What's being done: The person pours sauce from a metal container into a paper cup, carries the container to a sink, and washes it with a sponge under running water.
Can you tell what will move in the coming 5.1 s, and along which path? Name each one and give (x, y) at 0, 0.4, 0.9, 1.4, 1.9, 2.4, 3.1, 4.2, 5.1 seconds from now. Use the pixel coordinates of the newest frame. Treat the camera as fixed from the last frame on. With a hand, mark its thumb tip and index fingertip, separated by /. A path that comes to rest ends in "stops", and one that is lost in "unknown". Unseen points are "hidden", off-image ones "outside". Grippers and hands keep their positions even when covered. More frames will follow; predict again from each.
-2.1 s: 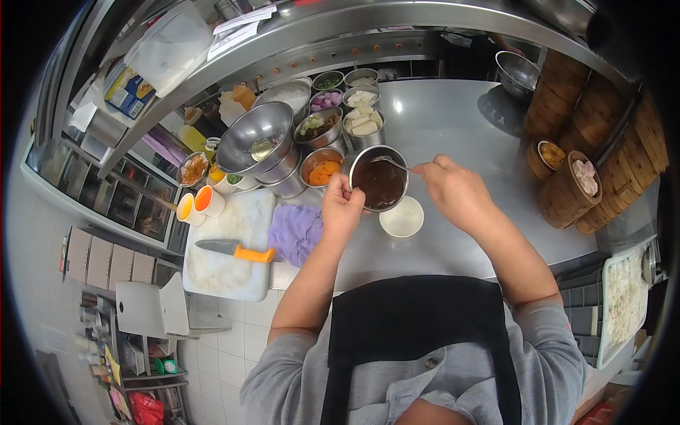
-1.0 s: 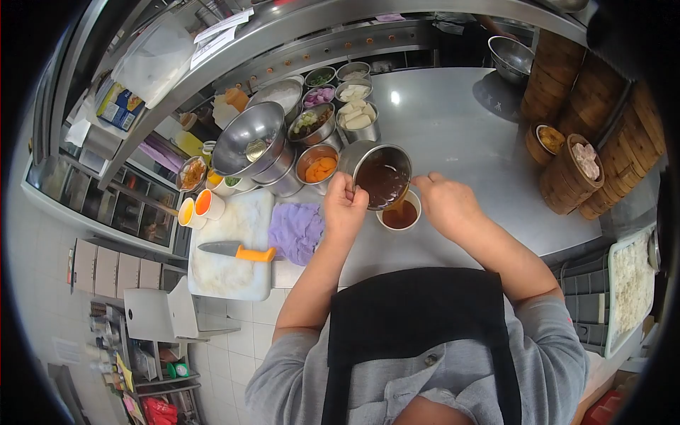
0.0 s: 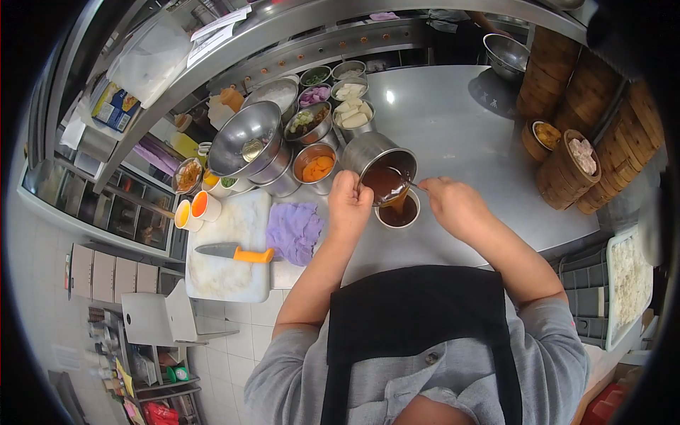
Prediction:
metal spoon: (409, 182) (405, 169) (413, 170) (394, 180) (404, 188) (413, 181) (407, 182) (410, 189) (408, 201)
right hand: (436, 191)/(426, 183) (427, 180)/(417, 168) (437, 186)/(430, 177) (424, 198)/(414, 184) (435, 201)/(423, 189) (440, 202)/(431, 186) (436, 213)/(428, 195) (441, 200)/(432, 191) (443, 206)/(432, 198)

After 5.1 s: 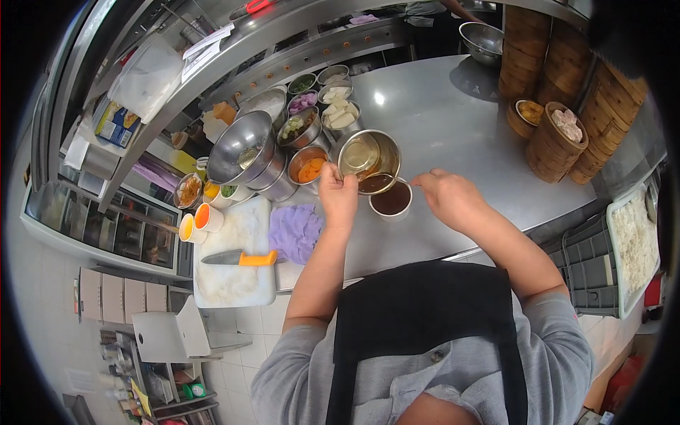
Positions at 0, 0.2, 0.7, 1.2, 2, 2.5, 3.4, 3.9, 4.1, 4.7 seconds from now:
steel sauce mug: (368, 161) (371, 162) (367, 158) (360, 155) (274, 270) (251, 304) outside outside outside (177, 380)
metal spoon: (395, 185) (402, 184) (406, 182) (380, 167) (293, 281) (269, 314) (270, 421) outside outside (181, 380)
white paper cup: (391, 200) (391, 200) (391, 200) (391, 200) (375, 187) (347, 151) (342, 153) (342, 153) (342, 153) hidden
left hand: (349, 172)/(342, 174) (351, 172)/(345, 174) (347, 169)/(342, 170) (346, 171)/(335, 170) (267, 287)/(261, 292) (249, 322)/(243, 327) outside outside outside (179, 388)/(179, 391)
right hand: (429, 185)/(419, 179) (440, 194)/(428, 185) (449, 195)/(434, 186) (405, 157)/(401, 145) (382, 203)/(377, 154) (351, 163)/(353, 121) (286, 339)/(276, 341) (245, 398)/(242, 399) (215, 388)/(213, 389) (157, 347)/(157, 347)

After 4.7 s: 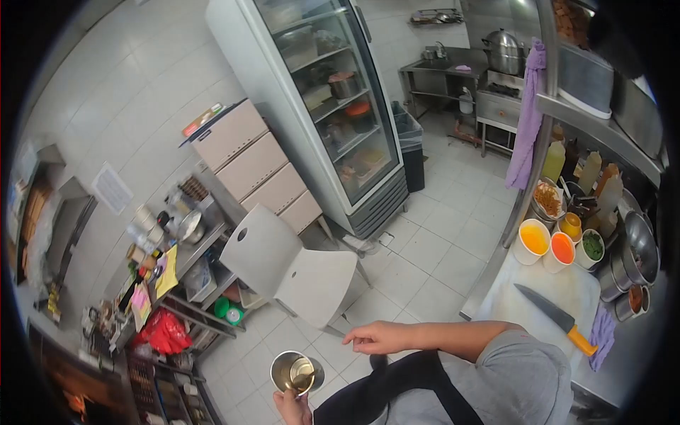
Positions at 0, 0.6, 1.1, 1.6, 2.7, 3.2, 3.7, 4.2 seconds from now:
steel sauce mug: (295, 374) (353, 208) (407, 146) (420, 101) (422, 78) (420, 67) (415, 57) (430, 63)
metal spoon: (305, 378) (359, 206) (409, 145) (424, 97) (426, 74) (424, 69) (419, 59) (433, 64)
small crumpled lilac cloth: (463, 68) (463, 68) (463, 68) (463, 68) (463, 68) (463, 68) (446, 70) (451, 62)
left hand: (290, 386)/(284, 389) (345, 220)/(340, 217) (398, 152)/(394, 149) (414, 107)/(410, 105) (419, 82)/(416, 81) (417, 69)/(414, 68) (411, 58)/(410, 58) (426, 62)/(426, 62)
right hand: (358, 348)/(347, 342) (369, 206)/(367, 213) (420, 150)/(417, 150) (434, 97)/(430, 95) (429, 72)/(428, 71) (448, 64)/(449, 63) (445, 69)/(443, 66) (445, 61)/(446, 57)

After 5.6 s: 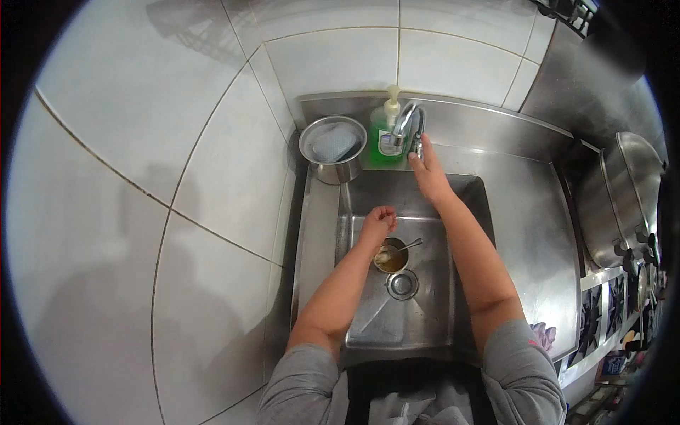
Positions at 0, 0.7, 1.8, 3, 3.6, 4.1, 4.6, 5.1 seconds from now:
metal spoon: (402, 249) (402, 249) hidden hidden hidden hidden hidden (435, 255)
gray-blue sponge: (334, 142) (334, 142) (341, 130) (395, 230) (407, 217) (423, 258) (417, 270) (426, 271)
left hand: (394, 213)/(393, 207) (392, 205)/(396, 205) (390, 197)/(403, 193) (389, 208)/(400, 213) (402, 207)/(408, 213) (388, 210)/(393, 212) (410, 251)/(418, 253) (423, 270)/(430, 271)
right hand: (412, 149)/(419, 131) (371, 199)/(367, 196) (332, 152)/(332, 146) (403, 237)/(400, 212) (398, 226)/(407, 213) (407, 251)/(410, 244) (416, 282)/(424, 264) (418, 278)/(429, 255)

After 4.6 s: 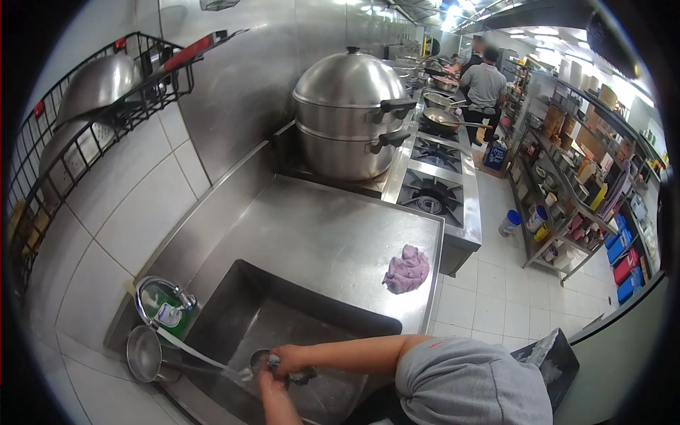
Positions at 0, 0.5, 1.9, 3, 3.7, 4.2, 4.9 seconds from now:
metal spoon: hidden (277, 337) (243, 363) (249, 363) (294, 382) (281, 362) (275, 347)
gray-blue sponge: (273, 362) (279, 355) (261, 363) (313, 386) (268, 337) (277, 330) (272, 320)
left hand: (263, 353)/(270, 347) (279, 356)/(285, 349) (249, 356)/(259, 350) (252, 351)/(266, 350) (280, 352)/(282, 348) (282, 355)/(285, 359) (281, 354)/(287, 357)
right hand: (281, 369)/(273, 353) (278, 366)/(267, 345) (264, 373)/(257, 363) (294, 390)/(297, 392) (265, 345)/(261, 324) (275, 341)/(272, 328) (266, 329)/(263, 322)

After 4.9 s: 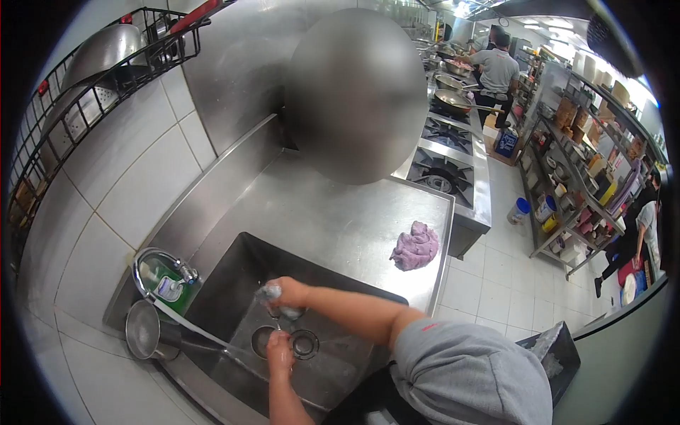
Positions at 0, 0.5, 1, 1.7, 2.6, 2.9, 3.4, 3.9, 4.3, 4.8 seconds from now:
steel sauce mug: (263, 341) (263, 341) (263, 341) (263, 341) (248, 349) (243, 342) (237, 333) (221, 326) (229, 336) (229, 327)
metal spoon: (276, 323) (264, 318) (261, 309) (303, 314) (298, 316) (298, 316) (298, 316) hidden hidden hidden
gray-blue sponge: (274, 294) (264, 307) (277, 310) (329, 326) (311, 321) (313, 320) (268, 317) (263, 325) (236, 335) (234, 333)
left hand: (282, 331)/(288, 334) (269, 325)/(277, 331) (270, 326)/(276, 343) (245, 342)/(243, 341) (242, 349)/(240, 346) (246, 341)/(246, 340) (224, 343)/(220, 344) (227, 339)/(226, 339) (216, 343)/(214, 343) (220, 340)/(216, 340)
right hand: (268, 304)/(266, 297) (262, 316)/(265, 312) (257, 293)/(252, 296) (315, 324)/(317, 316) (301, 326)/(297, 311) (302, 323)/(298, 302) (256, 314)/(252, 301) (263, 330)/(251, 314) (241, 337)/(230, 320) (255, 348)/(232, 339)

